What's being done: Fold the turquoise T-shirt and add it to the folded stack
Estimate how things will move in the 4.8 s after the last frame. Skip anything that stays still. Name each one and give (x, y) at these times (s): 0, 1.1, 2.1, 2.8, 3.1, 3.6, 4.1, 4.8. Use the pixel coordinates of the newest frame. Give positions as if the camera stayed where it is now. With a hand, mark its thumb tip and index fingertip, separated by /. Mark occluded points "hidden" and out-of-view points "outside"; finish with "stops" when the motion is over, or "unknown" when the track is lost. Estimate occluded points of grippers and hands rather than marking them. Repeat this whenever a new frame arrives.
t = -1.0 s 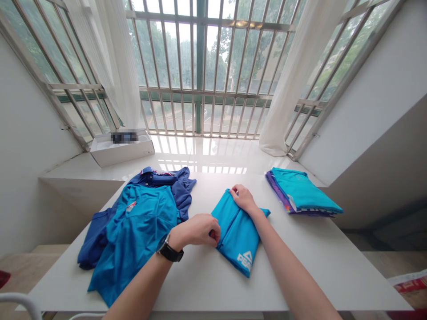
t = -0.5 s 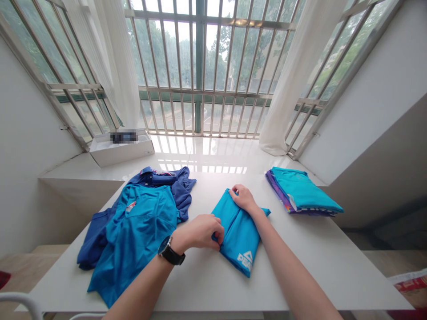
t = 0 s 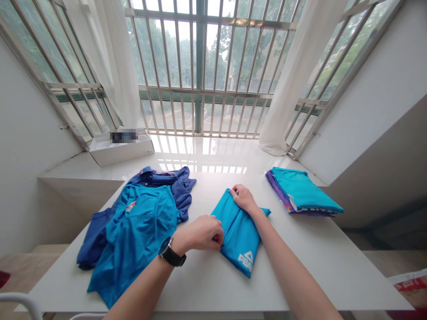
turquoise T-shirt with white logo: (238, 231) (238, 231) (239, 231) (237, 225) (234, 216) stops
left hand: (221, 249)/(219, 248) (221, 252)/(223, 241) (229, 257)/(236, 236) (226, 244)/(227, 235) (224, 234)/(224, 226) (230, 234)/(228, 231) (228, 237)/(225, 239) (230, 237)/(229, 240)

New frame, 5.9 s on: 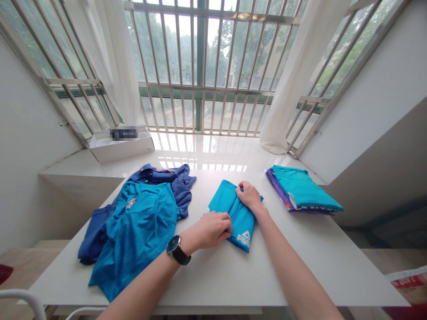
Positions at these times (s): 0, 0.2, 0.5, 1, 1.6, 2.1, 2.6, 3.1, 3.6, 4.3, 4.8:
left hand: (229, 233)/(228, 235) (230, 233)/(229, 235) (230, 234)/(229, 235) (230, 234)/(229, 234) (230, 234)/(229, 234) (231, 233)/(229, 234) (235, 243)/(234, 237) (233, 237)/(232, 240) (233, 242)/(233, 240) stops

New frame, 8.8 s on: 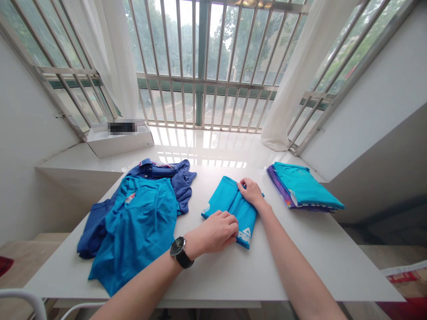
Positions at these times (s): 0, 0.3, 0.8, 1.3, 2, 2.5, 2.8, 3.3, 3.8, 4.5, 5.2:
turquoise T-shirt with white logo: (234, 210) (234, 210) (234, 210) (234, 210) (229, 203) (229, 203) (230, 203) (230, 207) (236, 225) (238, 248) (239, 277)
left hand: (236, 238)/(234, 237) (236, 238)/(234, 238) (236, 237)/(233, 237) (235, 239)/(235, 236) (220, 227)/(221, 229) (227, 233)/(227, 233) (228, 233)/(226, 232) (231, 225)/(233, 214) (250, 266)/(256, 233) outside/(262, 261) (249, 319)/(263, 294)
right hand: (238, 183)/(240, 186) (238, 183)/(240, 186) (238, 182)/(240, 186) (239, 184)/(241, 186) (241, 183)/(243, 187) (250, 189)/(252, 192) (250, 187)/(252, 192) (251, 203)/(255, 205) (262, 237)/(266, 232) (265, 263)/(260, 239) outside/(262, 291)

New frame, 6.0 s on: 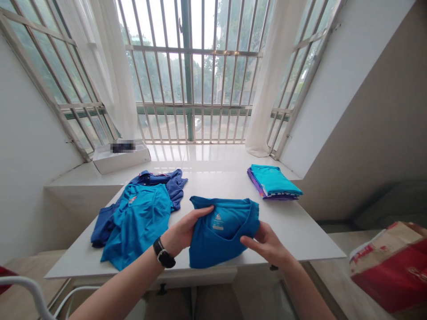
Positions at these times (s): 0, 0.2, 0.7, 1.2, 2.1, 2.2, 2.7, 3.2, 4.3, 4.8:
turquoise T-shirt with white logo: (222, 231) (221, 226) (215, 209) (216, 212) (216, 209) (216, 210) (222, 222) stops
left hand: (216, 208)/(223, 212) (209, 191)/(216, 195) (205, 185)/(209, 189) unknown
right hand: (243, 237)/(236, 222) (233, 197)/(227, 193) (220, 191)/(219, 190) (228, 190)/(228, 185) (227, 192)/(228, 186) (227, 192)/(228, 187) (219, 189)/(217, 189) (208, 197)/(204, 195) (205, 198)/(207, 200) (206, 198)/(206, 196)

